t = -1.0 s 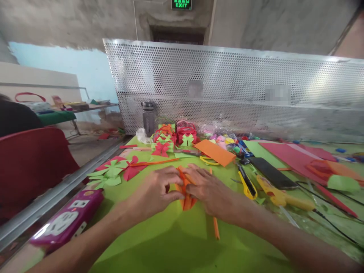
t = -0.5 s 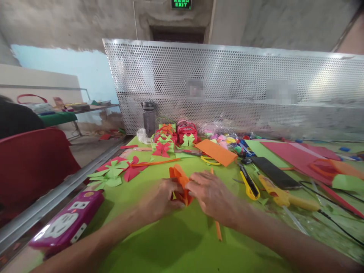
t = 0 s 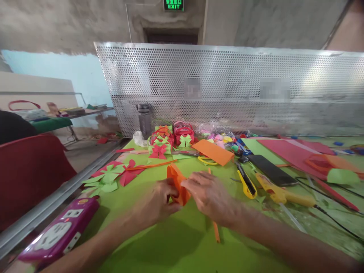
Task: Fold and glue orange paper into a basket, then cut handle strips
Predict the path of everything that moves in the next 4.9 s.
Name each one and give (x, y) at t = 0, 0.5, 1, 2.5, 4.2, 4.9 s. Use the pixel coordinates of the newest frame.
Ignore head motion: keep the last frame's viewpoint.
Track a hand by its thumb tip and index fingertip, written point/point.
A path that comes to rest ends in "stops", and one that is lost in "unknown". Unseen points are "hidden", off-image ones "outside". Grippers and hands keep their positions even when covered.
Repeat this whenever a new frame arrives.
folded orange paper: (177, 184) (175, 183) (173, 177) (174, 171) hidden (167, 181)
left hand: (177, 204)/(174, 208) (172, 200)/(169, 207) (177, 179)/(174, 187) (160, 171)/(166, 170) unknown
right hand: (193, 189)/(184, 190) (189, 186)/(179, 182) (186, 185)/(187, 184) (195, 164)/(196, 169) (193, 163)/(194, 173) (188, 174)/(190, 172)

